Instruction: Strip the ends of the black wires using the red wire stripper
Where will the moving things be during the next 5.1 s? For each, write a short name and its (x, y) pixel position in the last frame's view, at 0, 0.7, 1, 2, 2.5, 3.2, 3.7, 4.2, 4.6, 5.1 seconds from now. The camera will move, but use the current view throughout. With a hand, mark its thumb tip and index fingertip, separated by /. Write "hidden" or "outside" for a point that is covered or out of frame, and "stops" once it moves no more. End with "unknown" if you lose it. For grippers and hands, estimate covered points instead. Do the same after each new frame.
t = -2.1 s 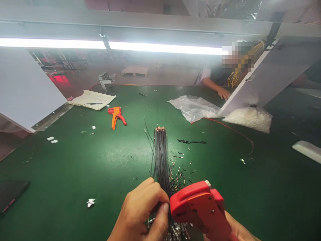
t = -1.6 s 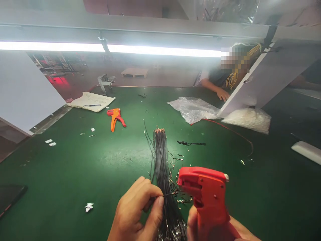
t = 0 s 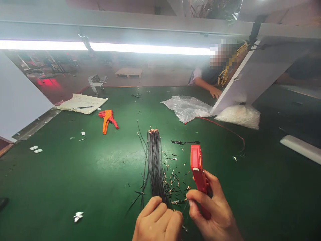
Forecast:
red and orange wire stripper: (201, 181) (193, 180) (203, 175) (193, 184) (192, 183) (192, 183) (192, 183) (192, 183) (192, 183) (195, 179)
thin black wire: (181, 210) (178, 203) (167, 192) (141, 167) (139, 165) (139, 164) (141, 164) (141, 164) (141, 165) (146, 173)
left hand: (173, 212)/(177, 228) (168, 205)/(174, 209) unknown
right hand: (196, 197)/(188, 201) (188, 205)/(181, 205) (203, 201)/(200, 197) (195, 200)/(192, 198) (135, 200)/(136, 183) (141, 184)/(139, 170) (178, 162)/(162, 163) (169, 165)/(161, 164) (182, 203)/(177, 179) (203, 204)/(199, 182)

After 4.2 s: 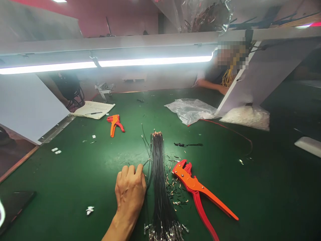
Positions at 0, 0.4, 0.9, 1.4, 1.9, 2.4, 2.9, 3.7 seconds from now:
red and orange wire stripper: (193, 185) (193, 185) (195, 181) (179, 177) (176, 184) (175, 184) (175, 190) (180, 193)
thin black wire: (143, 165) (143, 166) (147, 172) (150, 179) (157, 188) (160, 194) (162, 197) (164, 200)
left hand: (137, 170)/(140, 174) (138, 168)/(140, 174) (144, 174)/(147, 176) (146, 181)/(150, 184) (152, 191)/(159, 196) (162, 201)/(165, 211) (163, 204)/(167, 212) (161, 200)/(167, 206)
right hand: (170, 167)/(162, 166) (180, 202)/(176, 179) (202, 205)/(199, 184) (184, 202)/(170, 188) (179, 212)/(168, 199) (178, 206)/(168, 205) (177, 208)/(173, 217) (179, 207)/(178, 222)

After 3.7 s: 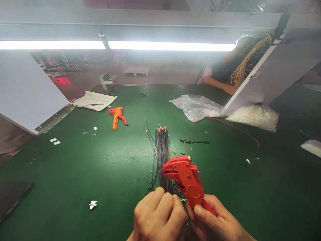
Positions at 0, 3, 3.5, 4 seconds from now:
red and orange wire stripper: (193, 191) (209, 204) stops
thin black wire: (180, 198) (172, 189) stops
left hand: (176, 199)/(183, 205) (166, 188)/(174, 196) (166, 188)/(174, 197) (166, 190)/(173, 200)
right hand: (196, 207)/(192, 221) outside/(190, 221) outside/(186, 219) outside/(208, 240)

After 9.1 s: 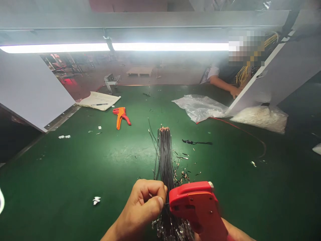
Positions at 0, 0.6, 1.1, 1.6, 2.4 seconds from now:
red and orange wire stripper: hidden hidden (217, 186) (200, 175) (202, 175)
thin black wire: (166, 204) (167, 199) (174, 188) (175, 187) (187, 194)
left hand: (165, 200)/(150, 209) (167, 194)/(157, 208) (166, 189)/(174, 190) (164, 186)/(173, 189) (177, 201)/(183, 197)

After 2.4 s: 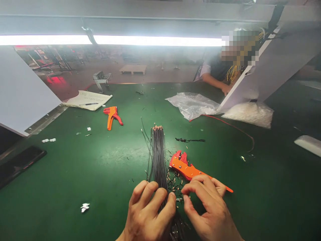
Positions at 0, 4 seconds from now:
right hand: (188, 195)/(185, 198) (176, 208)/(171, 185)

